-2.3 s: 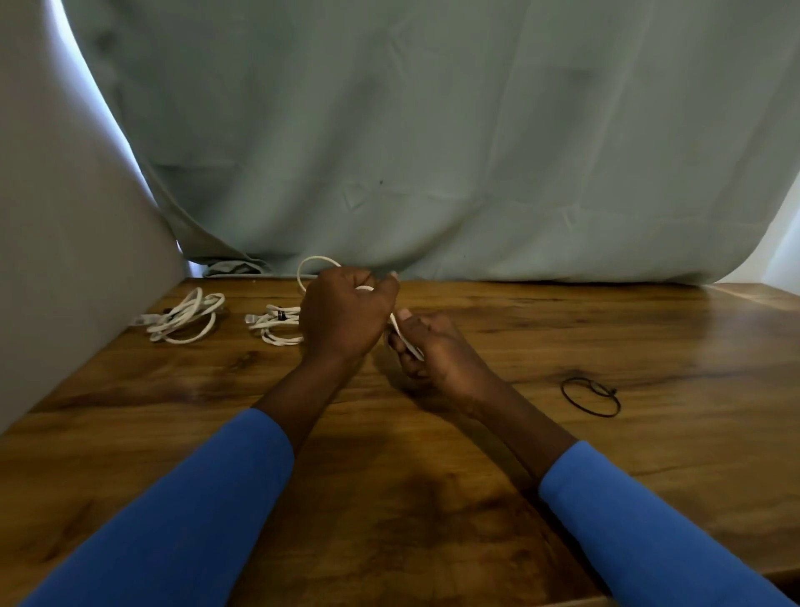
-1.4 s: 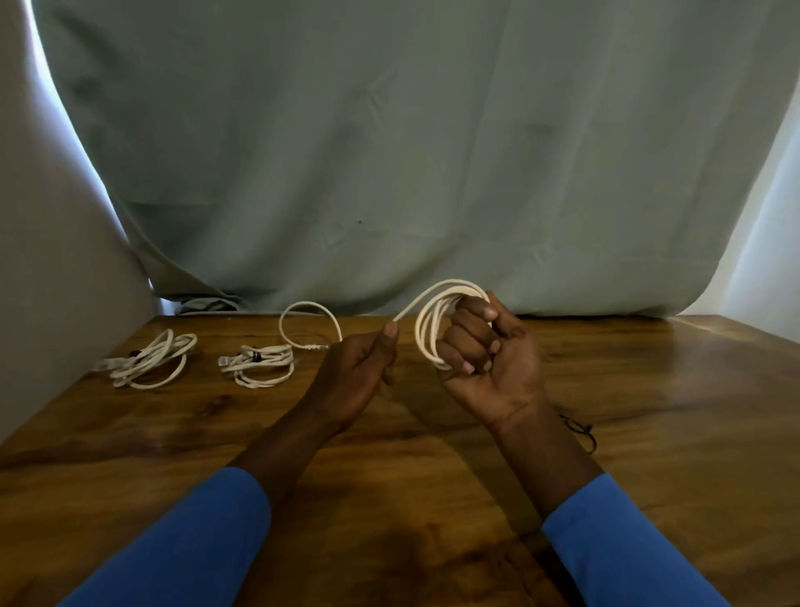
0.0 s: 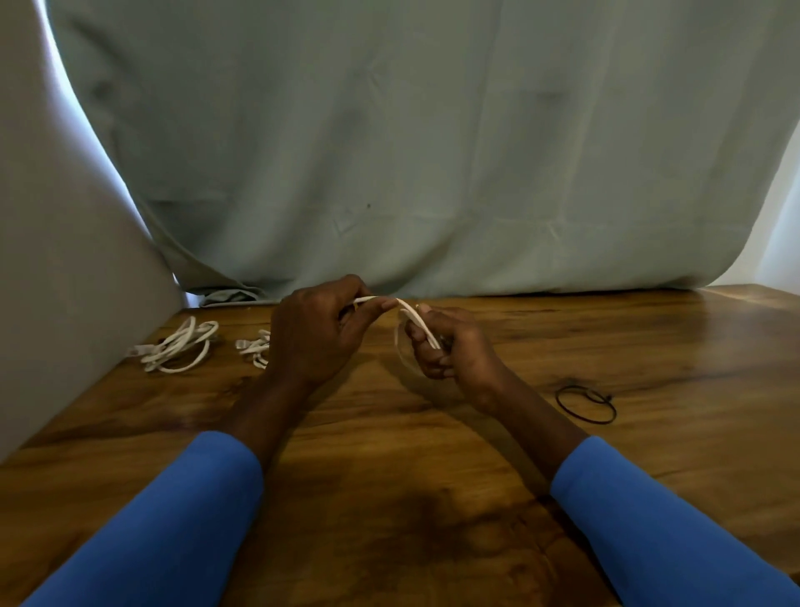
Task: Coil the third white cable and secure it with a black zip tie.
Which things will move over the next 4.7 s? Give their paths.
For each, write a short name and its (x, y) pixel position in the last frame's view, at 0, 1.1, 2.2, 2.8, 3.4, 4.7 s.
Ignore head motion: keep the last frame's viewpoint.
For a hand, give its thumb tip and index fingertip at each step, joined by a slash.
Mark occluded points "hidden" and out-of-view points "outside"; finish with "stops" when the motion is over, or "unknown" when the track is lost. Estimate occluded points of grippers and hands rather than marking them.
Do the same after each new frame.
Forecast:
white ethernet cable: (415, 325) (505, 296) (404, 367) (436, 344) (428, 343) (668, 411)
black zip tie: (585, 404) (585, 404) (585, 404) (585, 404) (585, 404) (568, 391)
left hand: (385, 294)/(368, 308) (450, 374)/(469, 384) (363, 297)/(380, 307) (413, 303)/(439, 321) (427, 317)/(414, 326) (561, 368)/(561, 379)
right hand: (419, 308)/(417, 338) (507, 273)/(487, 268) (403, 316)/(414, 366) (446, 296)/(457, 335) (445, 297)/(419, 339) (732, 364)/(679, 397)

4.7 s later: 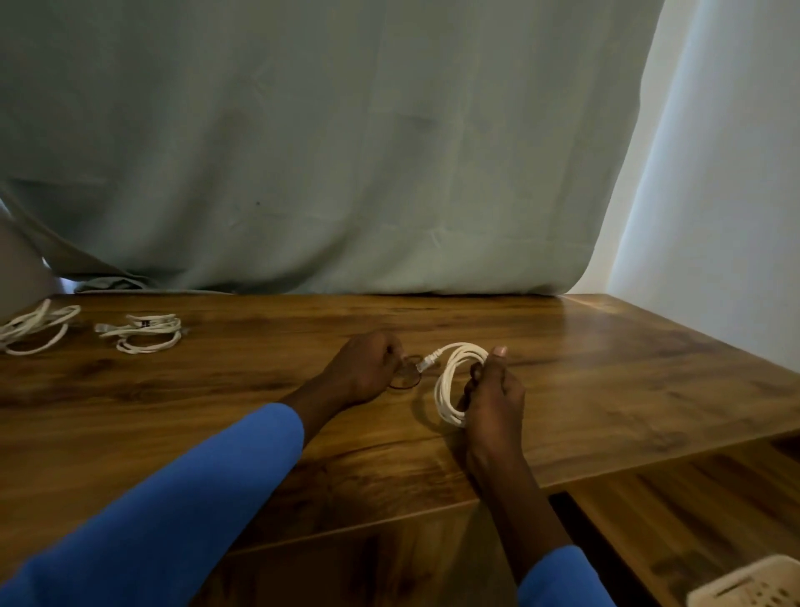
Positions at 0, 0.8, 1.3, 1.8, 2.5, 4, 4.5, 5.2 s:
white ethernet cable: (458, 382) (251, 352) (253, 357) (267, 346) (269, 342) (258, 356) (257, 359) (247, 370)
black zip tie: (405, 372) (220, 298) (236, 300) (245, 293) (221, 322) (243, 313) (240, 330) (213, 354)
left hand: (403, 353)/(401, 361) (208, 291)/(217, 295) (226, 289)/(235, 294) (244, 303)/(254, 303) (233, 301)/(238, 304) (248, 316)/(251, 314) (250, 343)/(259, 332) (244, 355)/(254, 336)
right hand: (501, 345)/(465, 371) (265, 301)/(252, 344) (256, 306)/(257, 349) (274, 297)/(261, 308) (274, 295)/(267, 297) (265, 304)/(262, 312) (263, 303)/(260, 320) (247, 316)/(248, 331)

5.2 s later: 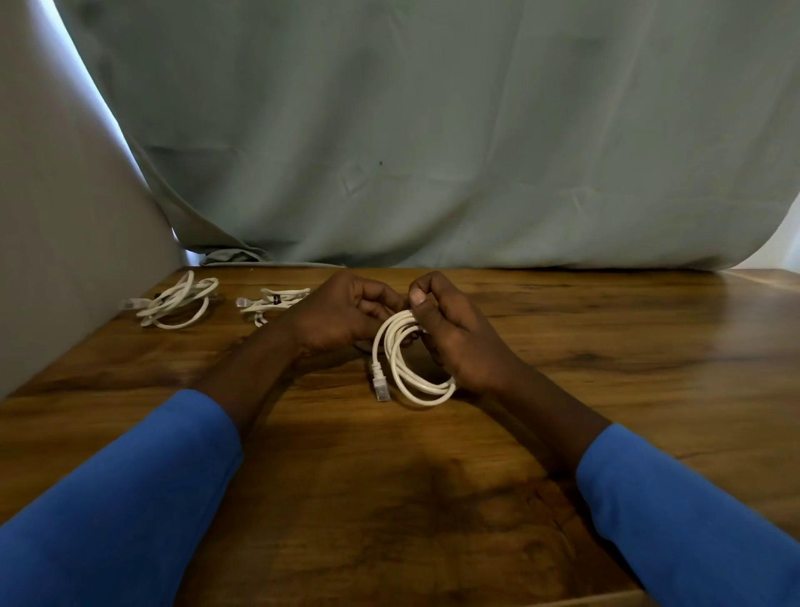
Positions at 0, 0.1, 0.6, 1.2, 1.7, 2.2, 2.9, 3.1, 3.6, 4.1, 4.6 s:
white ethernet cable: (411, 358) (409, 357) (408, 363) (411, 354) (409, 354) (415, 356) (409, 345) (420, 334) (437, 321) (415, 352) (410, 356)
black zip tie: (375, 338) (364, 344) (397, 328) (361, 360) (401, 328) (424, 306) (413, 279) (358, 372) (380, 292) (352, 279) (356, 290)
left hand: (401, 339)/(410, 317) (402, 332)/(415, 310) (399, 342)/(402, 338) (404, 344)/(404, 328) (392, 327)/(413, 315) (423, 313)/(428, 304) (411, 293)/(421, 300) (390, 320)/(414, 307) (348, 280)/(350, 288) (290, 230)/(296, 225) (301, 194)/(323, 197)
right hand: (410, 292)/(410, 311) (412, 290)/(411, 309) (406, 294)/(407, 311) (414, 288)/(410, 315) (414, 290)/(413, 315) (427, 278)/(420, 305) (420, 274)/(415, 292) (436, 275)/(433, 289) (446, 263)/(444, 286) (420, 288)/(418, 305) (410, 292)/(411, 310)

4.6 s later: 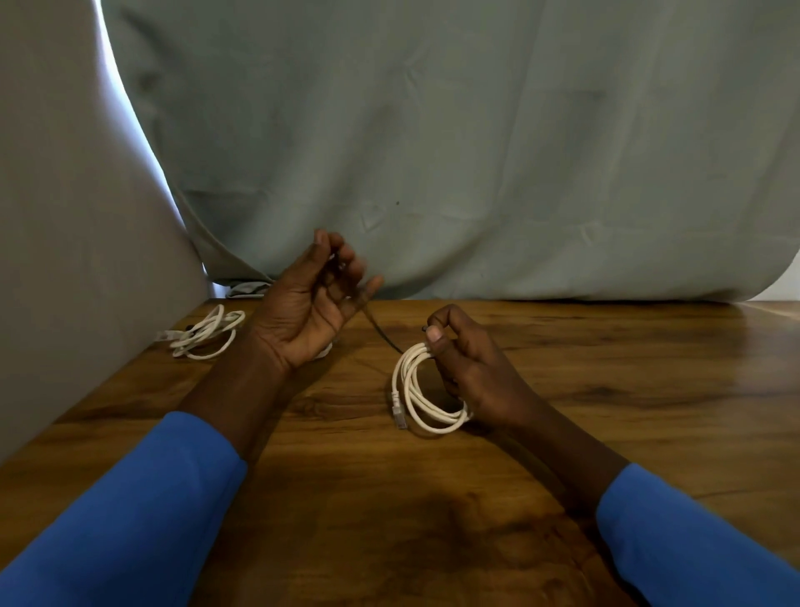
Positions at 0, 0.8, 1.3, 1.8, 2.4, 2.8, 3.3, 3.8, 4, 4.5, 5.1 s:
white ethernet cable: (428, 389) (427, 377) (427, 372) (427, 372) (430, 371) stops
black zip tie: (376, 325) (389, 363) (391, 360) (390, 361) (392, 362) (387, 365) stops
left hand: (328, 238)/(348, 241) (413, 316)/(427, 313) (413, 316)/(424, 309) (415, 315)/(422, 306) (416, 310)/(422, 302) (419, 312)/(422, 302) (414, 313)/(423, 305) (415, 310)/(421, 302) (411, 309)/(417, 301) (412, 309)/(419, 301) (422, 307)/(424, 310)
right hand: (427, 327)/(428, 345) (431, 322)/(434, 326) (430, 325)/(434, 320) (426, 325)/(432, 320) (426, 322)/(433, 319) (422, 325)/(427, 324) stops

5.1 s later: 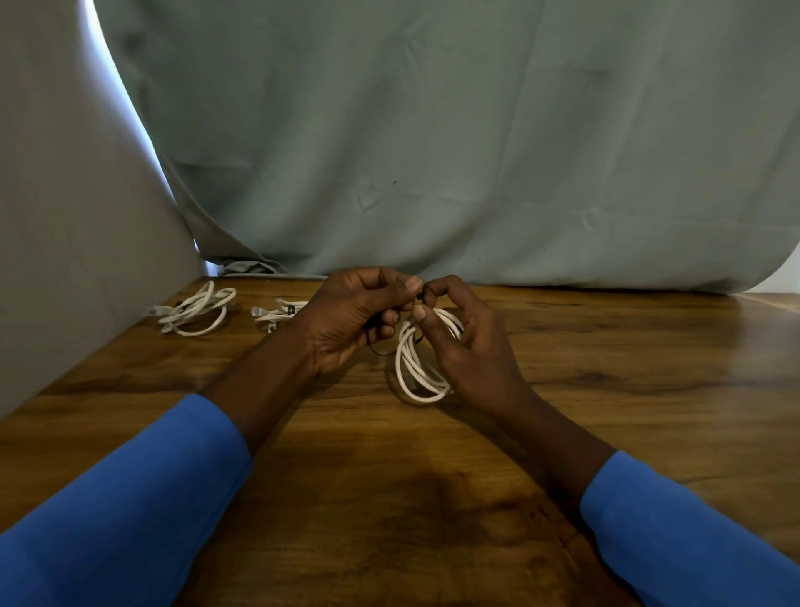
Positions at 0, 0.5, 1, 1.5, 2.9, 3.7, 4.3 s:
black zip tie: (378, 345) (379, 350) (425, 333) (417, 317) (416, 335) (424, 319) (413, 318)
left hand: (416, 284)/(418, 289) (425, 307)/(423, 297) (413, 287)/(415, 286) (396, 278)/(401, 277) (411, 297)/(415, 298) (414, 304)/(420, 296) (410, 298)/(416, 290)
right hand: (416, 305)/(422, 309) (409, 312)/(418, 313) (409, 311)/(424, 321) (406, 310)/(410, 290) (404, 328)/(401, 319) (429, 300)/(413, 321) (411, 308)/(405, 317)

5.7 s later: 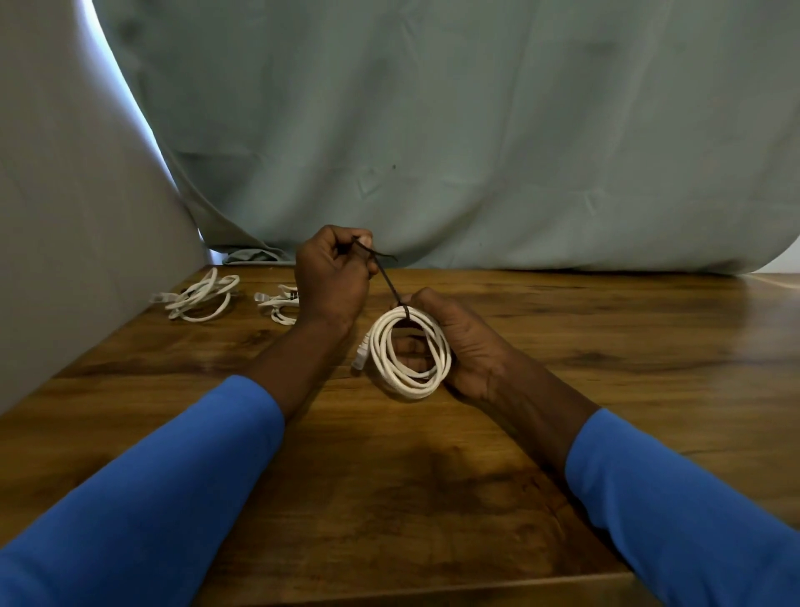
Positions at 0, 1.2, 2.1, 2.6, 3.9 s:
white ethernet cable: (408, 352) (388, 352) (424, 336) (419, 344) (410, 345)
black zip tie: (388, 279) (366, 282) (414, 306) (409, 314) (365, 289)
left hand: (364, 241)/(366, 242) (350, 252)/(353, 245) (415, 306)/(426, 300) (423, 328)/(419, 303) (339, 251)/(347, 255)
right hand: (398, 306)/(388, 312) (384, 312)/(374, 322) (429, 284)/(406, 314) (411, 301)/(401, 305) (402, 308)/(391, 307)

